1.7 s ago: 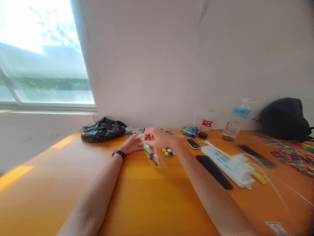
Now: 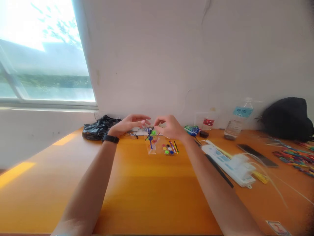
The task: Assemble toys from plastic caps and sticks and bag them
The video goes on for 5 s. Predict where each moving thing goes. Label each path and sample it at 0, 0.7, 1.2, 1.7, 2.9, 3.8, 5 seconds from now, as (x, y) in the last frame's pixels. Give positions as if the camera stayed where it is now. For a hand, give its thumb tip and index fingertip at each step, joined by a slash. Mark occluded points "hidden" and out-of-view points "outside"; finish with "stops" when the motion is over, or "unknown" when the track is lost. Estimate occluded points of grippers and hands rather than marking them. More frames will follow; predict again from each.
clear plastic bag of toys: (154, 140) (151, 137) (153, 132) (153, 130) (154, 127) (153, 131) (155, 136)
left hand: (146, 124)/(151, 120) (150, 127)/(148, 126) (148, 119)/(148, 112) (149, 115)/(147, 114) (150, 115)/(150, 115) (155, 118)/(155, 117) (154, 125)/(152, 127)
right hand: (156, 126)/(154, 127) (156, 127)/(155, 123) (162, 116)/(160, 115) (162, 114)/(161, 116) (162, 114)/(159, 113) (156, 117)/(153, 119) (161, 120)/(160, 122)

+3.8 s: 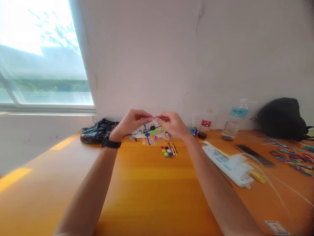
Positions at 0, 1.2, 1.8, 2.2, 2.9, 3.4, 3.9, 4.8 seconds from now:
clear plastic bag of toys: (153, 133) (155, 138) (154, 133) (155, 135) (153, 128) (159, 130) stops
left hand: (154, 120)/(155, 119) (153, 127)/(152, 129) (151, 122)/(149, 126) (148, 126)/(148, 126) (144, 122)/(142, 129) (143, 132)/(142, 135) stops
right hand: (155, 119)/(152, 121) (160, 121)/(159, 124) (162, 120)/(162, 123) (162, 123)/(160, 123) (162, 124)/(163, 123) (180, 116)/(180, 116) (204, 166)/(211, 165) (213, 182)/(223, 168)

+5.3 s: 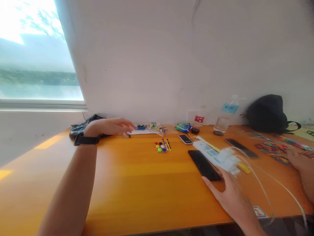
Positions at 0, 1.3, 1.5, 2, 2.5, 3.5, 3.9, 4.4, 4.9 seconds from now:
left hand: (135, 131)/(135, 130) (138, 132)/(138, 133) (138, 132)/(137, 133) (138, 132)/(137, 133) (138, 132)/(137, 133) (139, 132)/(137, 133) (138, 134)/(138, 134) (145, 144)/(147, 142) (162, 149)/(163, 145)
right hand: (207, 177)/(214, 167) (209, 181)/(216, 172) (209, 181)/(216, 172) (209, 181)/(215, 172) (209, 182)/(212, 174) (210, 181)/(215, 170) (210, 181)/(216, 171) (209, 180)/(217, 169) (202, 182)/(210, 173)

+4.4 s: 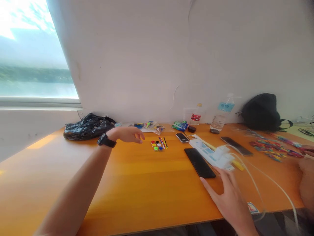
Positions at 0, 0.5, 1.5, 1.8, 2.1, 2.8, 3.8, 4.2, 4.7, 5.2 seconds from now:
bunch of colored plastic caps: (156, 145) (155, 144) (156, 148) (155, 148) (155, 148) (140, 156) stops
left hand: (142, 143)/(144, 141) (159, 148)/(160, 144) (160, 152)/(162, 144) (158, 150)/(162, 148) (158, 149)/(159, 147) (144, 158)/(145, 156) (144, 164)/(149, 153) (144, 163)/(147, 155) stops
right hand: (205, 177)/(213, 167) (198, 180)/(206, 171) (204, 178)/(211, 167) (203, 180)/(209, 171) (204, 179)/(211, 169) (153, 177)/(154, 160) (154, 153)/(159, 145) (154, 170)/(153, 158) (209, 178)/(212, 167) (207, 180)/(209, 165)

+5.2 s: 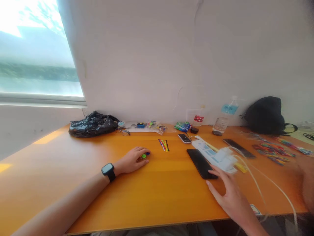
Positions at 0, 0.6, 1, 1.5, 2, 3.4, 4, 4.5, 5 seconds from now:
bunch of colored plastic caps: (144, 156) (142, 155) (140, 153) (138, 150) (139, 153) stops
blue plastic cap: (148, 153) (148, 153) (144, 150) (146, 151) (146, 151) (146, 155) (142, 151) (139, 154) (139, 151)
blue plastic stick: (161, 145) (161, 145) (156, 145) (153, 146) (151, 147) (153, 144) (147, 151) (136, 162) (145, 150)
bunch of colored plastic sticks: (164, 146) (164, 146) (165, 143) (157, 145) (157, 145) hidden (160, 145) stops
left hand: (148, 161)/(151, 155) (148, 160)/(151, 154) (144, 154)/(147, 152) (139, 152)/(145, 147) (143, 153)/(146, 151) (146, 156)/(147, 156) (144, 152)/(145, 154) (141, 158)/(139, 157) (143, 153)/(139, 154)
right hand: (211, 180)/(212, 166) (161, 186)/(160, 166) (155, 154)/(155, 144) (157, 151)/(153, 148) (160, 148)/(158, 149) (157, 147)/(154, 145) (150, 153)/(148, 154) (142, 162)/(144, 166) (148, 152)/(148, 155)

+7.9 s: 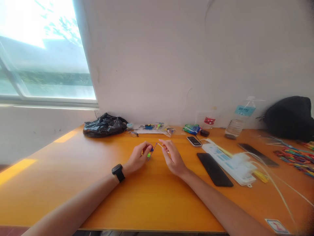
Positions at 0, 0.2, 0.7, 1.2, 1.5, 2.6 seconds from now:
right hand: (164, 148)/(159, 141) (161, 150)/(158, 153) (159, 152)/(159, 155) (159, 153)/(158, 153) (159, 154)/(158, 152) (166, 152)/(159, 145)

